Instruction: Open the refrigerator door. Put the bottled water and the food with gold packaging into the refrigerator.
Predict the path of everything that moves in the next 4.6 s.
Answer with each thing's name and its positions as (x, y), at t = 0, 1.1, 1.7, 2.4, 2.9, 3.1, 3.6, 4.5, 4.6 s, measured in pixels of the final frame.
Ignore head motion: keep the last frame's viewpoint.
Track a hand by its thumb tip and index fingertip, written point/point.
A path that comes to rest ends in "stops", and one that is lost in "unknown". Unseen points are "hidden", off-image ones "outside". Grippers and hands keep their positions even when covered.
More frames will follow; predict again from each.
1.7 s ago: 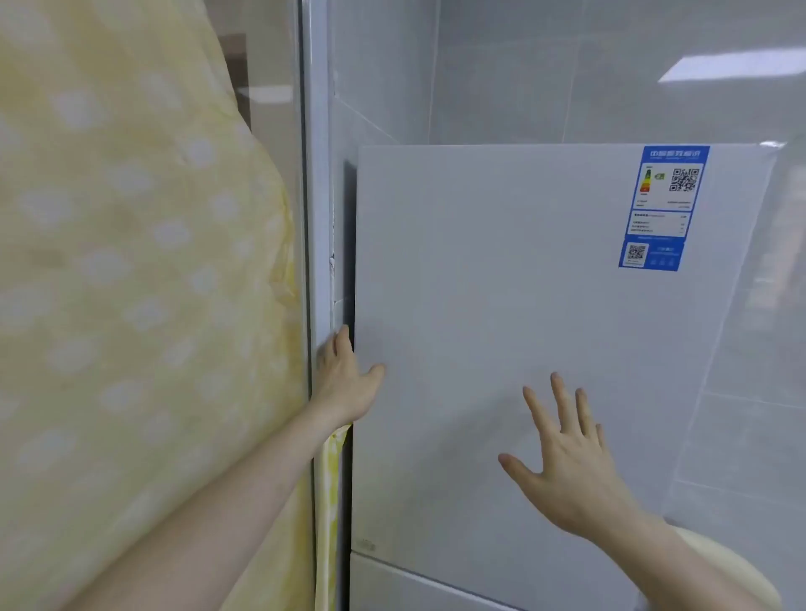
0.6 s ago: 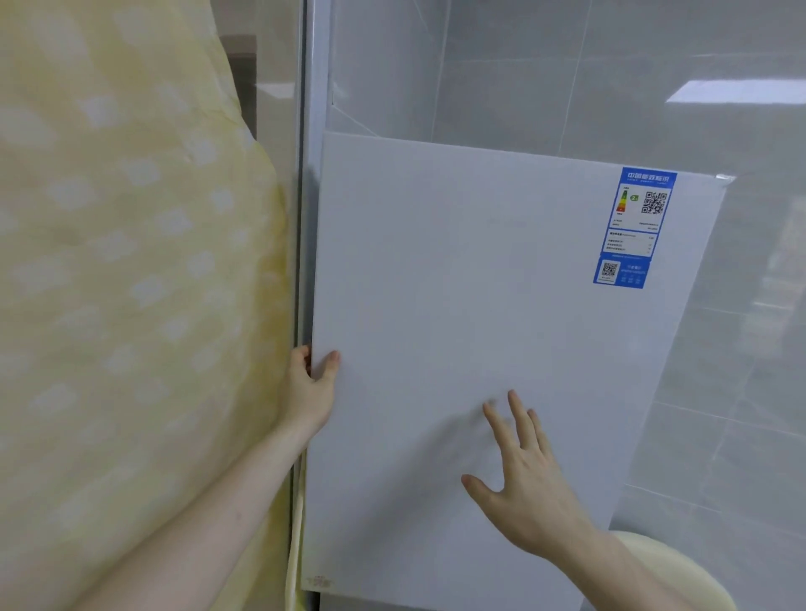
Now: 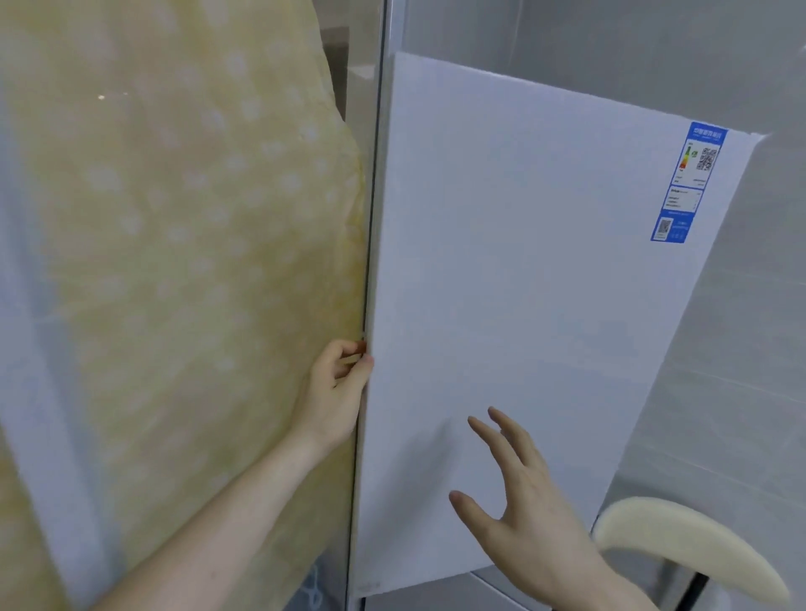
white refrigerator door: (529, 334) outside outside (648, 425) hidden hidden hidden hidden hidden
left hand: (373, 355)/(372, 357) (368, 505)/(384, 501) (388, 462)/(402, 460) (281, 533)/(300, 504) outside outside unknown
right hand: (452, 488)/(467, 410) (450, 609)/(469, 542) (574, 574)/(586, 518) (415, 567)/(420, 516) outside/(65, 601) outside unknown

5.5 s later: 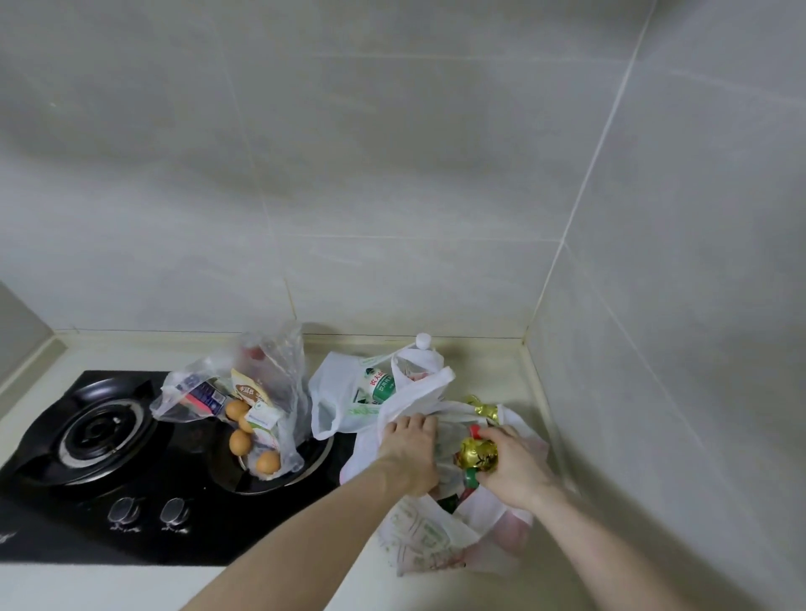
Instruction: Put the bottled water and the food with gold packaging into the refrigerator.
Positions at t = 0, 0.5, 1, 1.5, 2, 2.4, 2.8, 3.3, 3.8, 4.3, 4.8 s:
red-capped water bottle: (450, 438) (449, 423) (451, 437) (189, 556) outside (332, 464) (514, 500) outside hidden hidden hidden
gold foil food packet: (476, 454) (479, 451) (493, 440) (354, 484) (211, 539) (460, 466) outside hidden hidden hidden hidden
left hand: (434, 470)/(431, 420) (426, 443)/(422, 419) (456, 459)/(447, 403) (219, 581)/(181, 515) outside (353, 493)/(327, 426) (506, 532)/(532, 463) unknown
right hand: (475, 473)/(474, 427) (477, 465)/(486, 436) (481, 456)/(494, 434) (329, 529)/(350, 490) (175, 596)/(197, 531) (440, 498)/(454, 463) outside/(637, 592) unknown

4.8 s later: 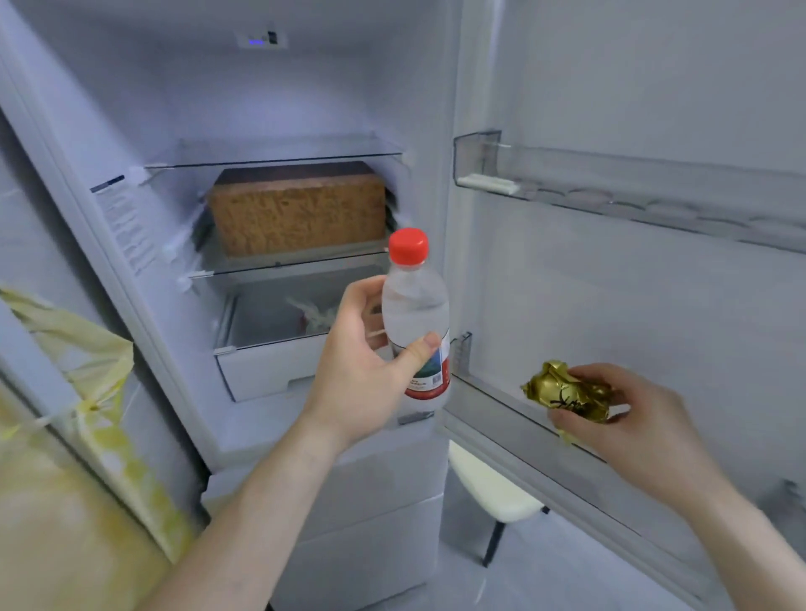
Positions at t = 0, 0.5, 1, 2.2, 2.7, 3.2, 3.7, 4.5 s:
red-capped water bottle: (417, 325) (486, 306) (465, 169) outside (323, 273) (367, 304) (381, 291) (385, 290)
gold foil food packet: (568, 393) (596, 409) (590, 352) (574, 306) (498, 321) (528, 357) (525, 348) (541, 60)
left hand: (432, 339)/(400, 291) (516, 326)/(485, 264) (496, 173)/(467, 109) outside (337, 284)/(332, 234) (347, 321)/(378, 297) (391, 317)/(393, 295) (385, 272)/(404, 258)
right hand: (549, 418)/(561, 381) (583, 427)/(591, 394) (584, 376)/(595, 333) (557, 334)/(569, 287) (486, 342)/(493, 307) (510, 376)/(518, 341) (506, 362)/(517, 330) (507, 65)/(540, 62)

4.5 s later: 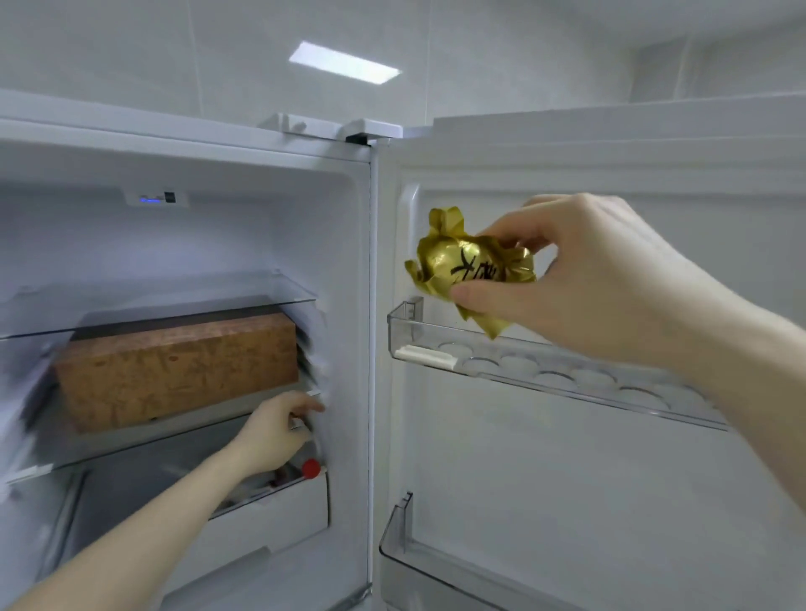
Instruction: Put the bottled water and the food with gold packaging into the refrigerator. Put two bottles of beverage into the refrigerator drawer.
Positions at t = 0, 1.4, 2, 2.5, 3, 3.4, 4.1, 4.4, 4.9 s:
gold foil food packet: (469, 267) (450, 346) stops
left hand: (301, 429)/(323, 409) outside/(222, 586) outside unknown
right hand: (451, 286)/(473, 276) outside/(307, 604) outside unknown

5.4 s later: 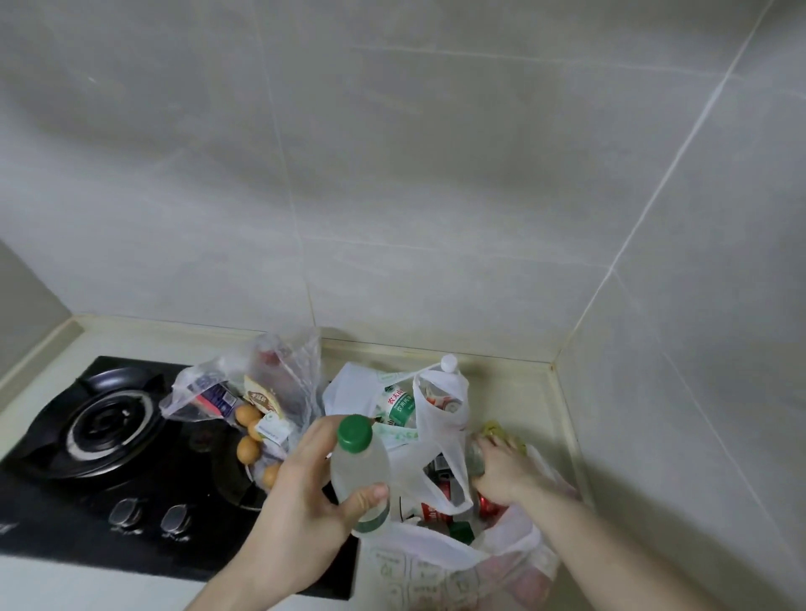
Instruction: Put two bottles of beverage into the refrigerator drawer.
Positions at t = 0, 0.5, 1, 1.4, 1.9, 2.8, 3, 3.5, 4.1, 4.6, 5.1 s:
green-capped clear bottle: (360, 474) (347, 483) (381, 504) outside hidden hidden hidden hidden hidden hidden hidden
white-capped bottle with dark green label: hidden (462, 465) (518, 539) outside hidden hidden hidden hidden hidden hidden hidden
left hand: (383, 488)/(376, 430) (370, 496)/(361, 434) (406, 524)/(406, 458) outside/(575, 607) unknown
right hand: (476, 480)/(470, 434) (453, 487)/(468, 444) (504, 549)/(532, 509) outside unknown

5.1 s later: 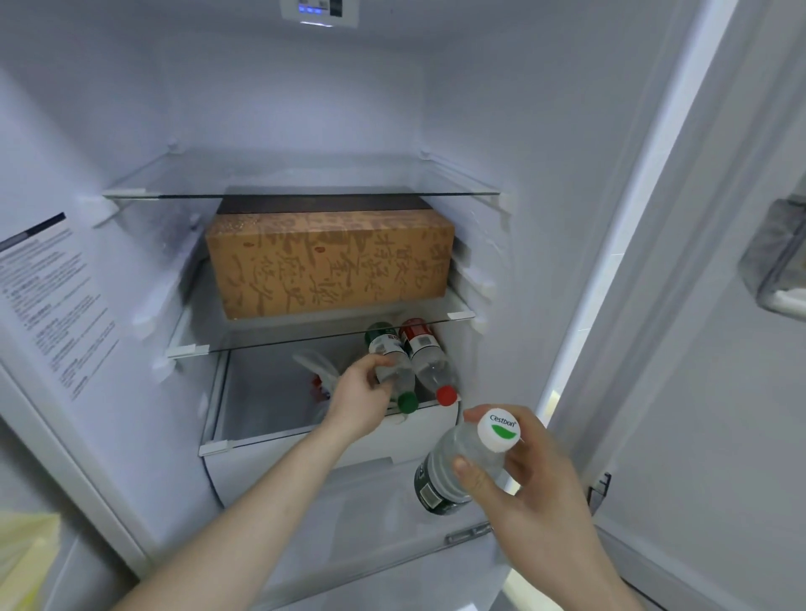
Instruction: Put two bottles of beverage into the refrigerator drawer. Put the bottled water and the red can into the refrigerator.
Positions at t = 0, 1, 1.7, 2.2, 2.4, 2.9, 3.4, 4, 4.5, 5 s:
white-capped bottle with dark green label: (462, 464) (334, 394) (361, 373) (357, 373) (362, 377) (362, 377) (362, 377) hidden hidden hidden
left hand: (390, 381)/(395, 364) (341, 368)/(315, 359) (366, 368)/(340, 349) (374, 403)/(358, 378) (378, 436)/(363, 400) outside unknown
right hand: (453, 465)/(468, 421) (444, 488)/(442, 452) (494, 515)/(482, 463) (492, 523)/(478, 452) (492, 535)/(475, 459) outside unknown

